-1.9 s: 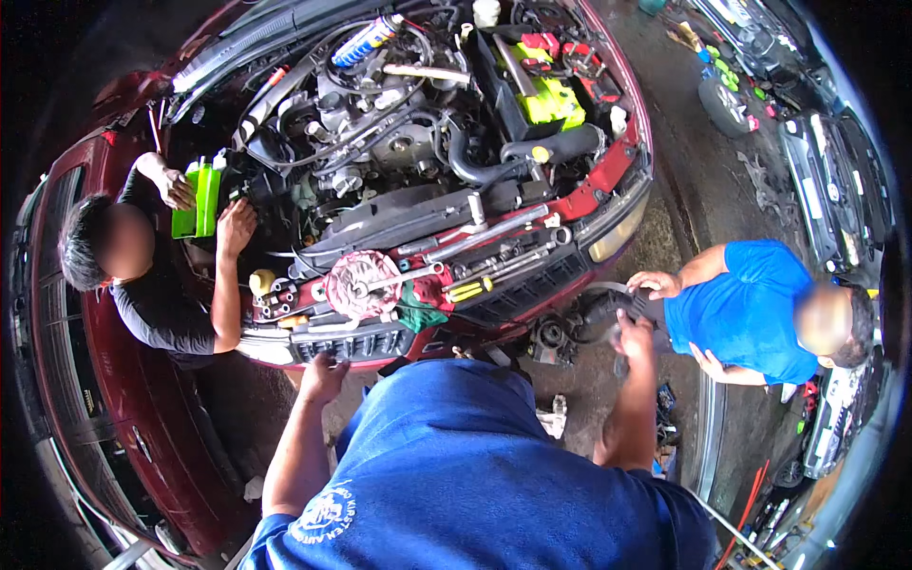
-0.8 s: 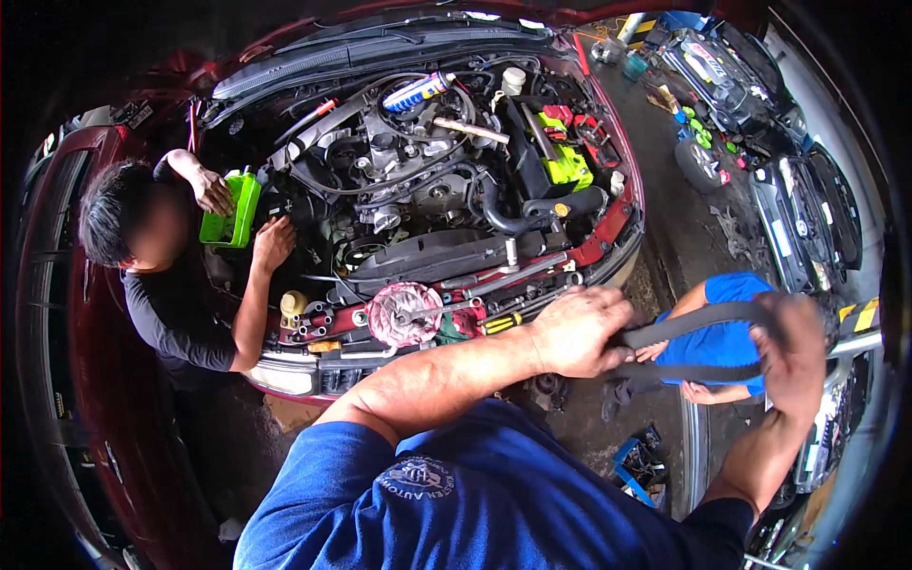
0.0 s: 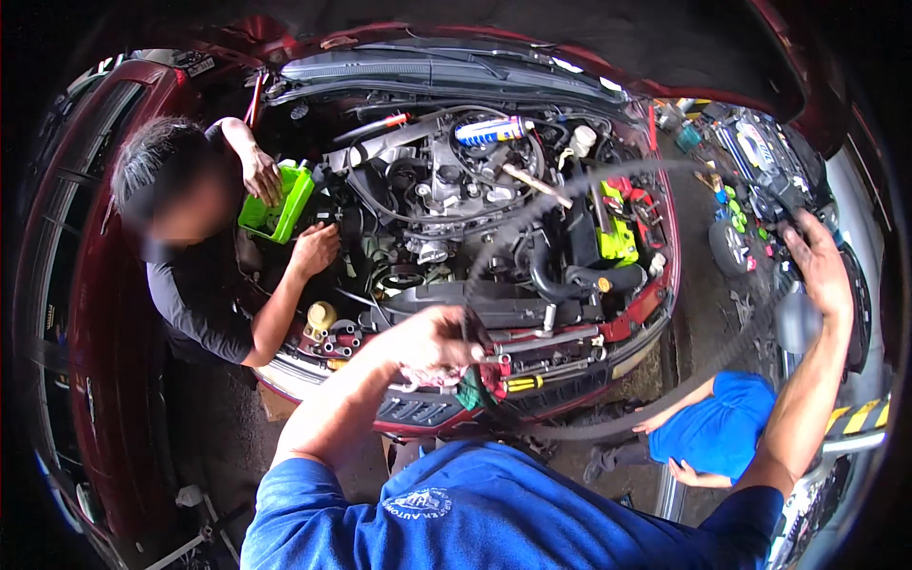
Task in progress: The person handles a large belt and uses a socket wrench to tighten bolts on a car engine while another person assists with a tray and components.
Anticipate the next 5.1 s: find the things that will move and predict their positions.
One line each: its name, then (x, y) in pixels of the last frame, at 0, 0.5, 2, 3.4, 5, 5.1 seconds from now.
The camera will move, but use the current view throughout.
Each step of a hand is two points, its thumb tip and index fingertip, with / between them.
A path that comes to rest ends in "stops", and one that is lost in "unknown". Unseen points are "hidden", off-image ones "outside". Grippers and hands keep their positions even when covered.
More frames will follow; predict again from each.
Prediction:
large black toothed belt: (627, 299) (477, 106) (428, 199) stops
left hand: (482, 351)/(487, 340) (332, 135)/(343, 110) (384, 215)/(375, 195) (431, 305)/(422, 287) (354, 368)/(344, 366) (354, 361)/(343, 360)
right hand: (789, 230)/(791, 212) (656, 102)/(639, 74) (542, 286)/(547, 272) (518, 357)/(522, 357) (481, 391)/(481, 380) (482, 392)/(483, 381)

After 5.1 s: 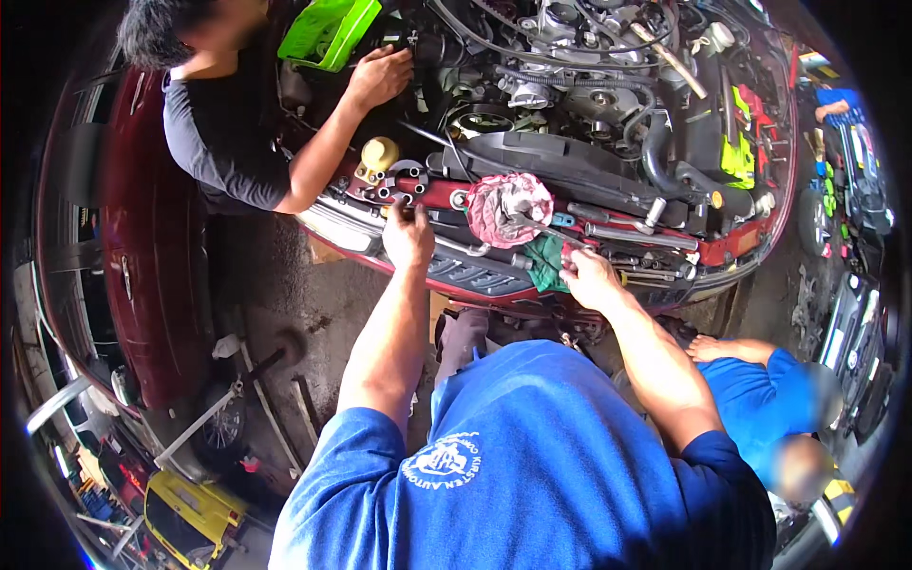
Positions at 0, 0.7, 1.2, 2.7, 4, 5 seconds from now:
ratchet wrench with gray-blue handle: (610, 218) (610, 218) (610, 218) (610, 218) (612, 213) (554, 294)
chrome socket: (656, 209) (656, 209) (656, 209) (656, 209) (661, 203) (506, 257)
left hand: (422, 205)/(409, 201) (488, 257)/(480, 246) (485, 268)/(477, 252) (462, 260)/(466, 258) (478, 256)/(480, 249) (485, 251)/(491, 257)
right hand: (566, 272)/(570, 259) (614, 285)/(620, 286) (604, 261)/(629, 252) (505, 267)/(501, 255) (645, 200)/(653, 208) (546, 238)/(537, 249)

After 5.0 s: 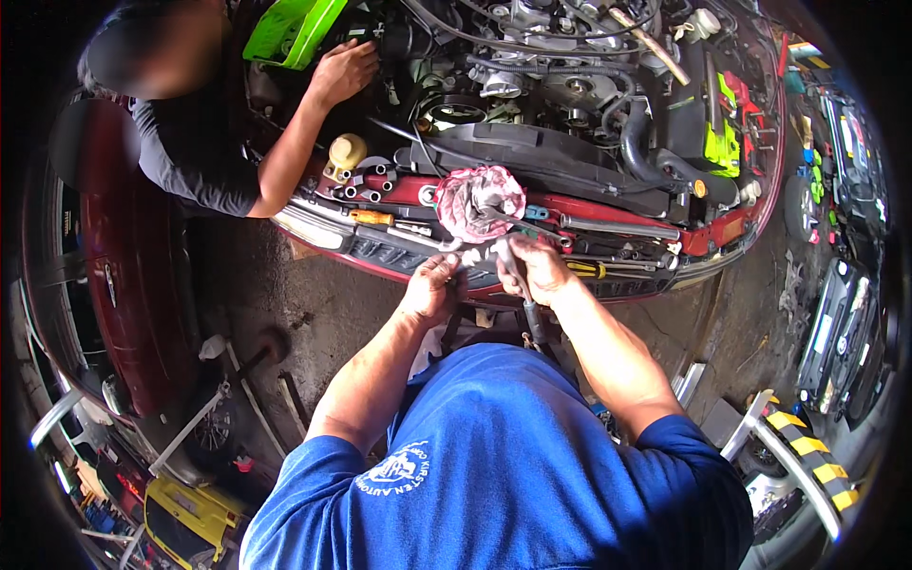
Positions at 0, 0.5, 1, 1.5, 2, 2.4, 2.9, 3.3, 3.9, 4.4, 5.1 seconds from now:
ratchet wrench with gray-blue handle: (523, 292) (548, 294) (561, 291) (537, 250) (552, 239) (594, 224) (619, 118) (612, 88) (615, 96) (596, 77) (596, 75)
chrome socket: (472, 256) (348, 165) hidden hidden hidden hidden hidden hidden hidden hidden hidden
chrome socket: hidden hidden (338, 150) (483, 199) (517, 217) (560, 183) (586, 99) hidden hidden hidden hidden
left hand: (452, 249)/(459, 255) (363, 161)/(350, 153) (358, 169)/(352, 150) (479, 173)/(494, 152) (530, 196)/(538, 174) (569, 181)/(571, 172) (595, 118)/(578, 98) (600, 99)/(579, 96) (606, 99)/(583, 91) (594, 93)/(592, 86) (584, 95)/(586, 87)
right hand: (514, 233)/(506, 245) (533, 249)/(527, 256) (548, 244)/(539, 247) (519, 237)/(510, 219) (532, 229)/(541, 207) (598, 234)/(594, 210) (638, 122)/(640, 109) (623, 80)/(627, 63) (638, 75)/(643, 59) (589, 48)/(594, 42) (588, 45)/(594, 38)

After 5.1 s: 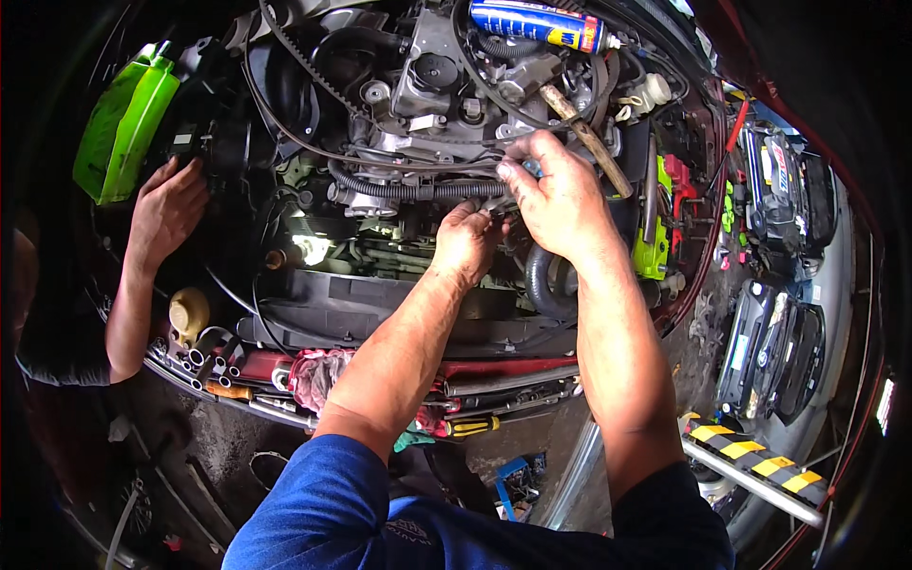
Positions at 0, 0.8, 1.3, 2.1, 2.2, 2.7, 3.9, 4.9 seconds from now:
ratchet wrench with gray-blue handle: (507, 192) (524, 207) (420, 220) (532, 231) (532, 229) (477, 211) (526, 226) (517, 226)
left hand: (487, 212)/(491, 199) (511, 213)/(480, 200) (491, 197)/(482, 200) (507, 237)/(479, 227) (508, 234)/(482, 226) (502, 241)/(491, 218) (512, 228)/(481, 206) (466, 215)/(469, 213)
right hand: (505, 166)/(515, 151) (539, 181)/(549, 166) (352, 213)/(353, 198) (554, 229)/(557, 219) (555, 223)/(557, 215) (496, 217)/(505, 200) (601, 199)/(556, 195) (527, 217)/(537, 215)

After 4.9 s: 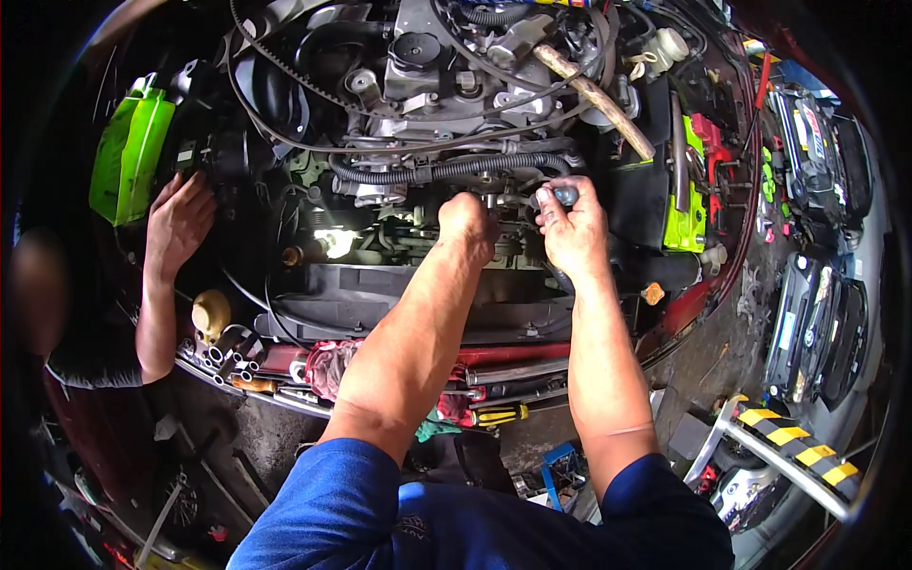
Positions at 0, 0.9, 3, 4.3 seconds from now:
ratchet wrench with gray-blue handle: (527, 199) (485, 198) (473, 204) (474, 193)
left hand: (474, 194)/(478, 192) (426, 185)/(436, 173) (446, 180)/(455, 167) (427, 173)/(442, 156)
right hand: (533, 189)/(545, 186) (493, 185)/(499, 180) (488, 207)/(479, 189) (492, 192)/(497, 181)

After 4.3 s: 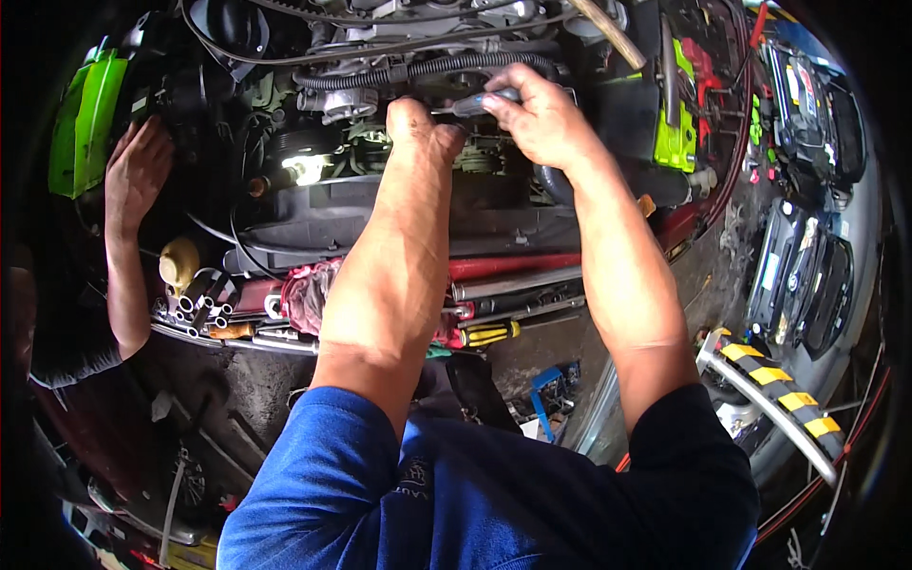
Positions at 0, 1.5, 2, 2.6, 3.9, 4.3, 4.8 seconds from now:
ratchet wrench with gray-blue handle: (463, 105) (404, 292) stops
left hand: (413, 86)/(429, 69) (419, 287)/(427, 264) (363, 196)/(338, 180) (360, 199)/(338, 182) (364, 198)/(344, 178) stops
right hand: (485, 97)/(490, 87) (448, 109)/(446, 119) (419, 96)/(415, 100) (412, 98)/(409, 101) (415, 97)/(413, 96) stops

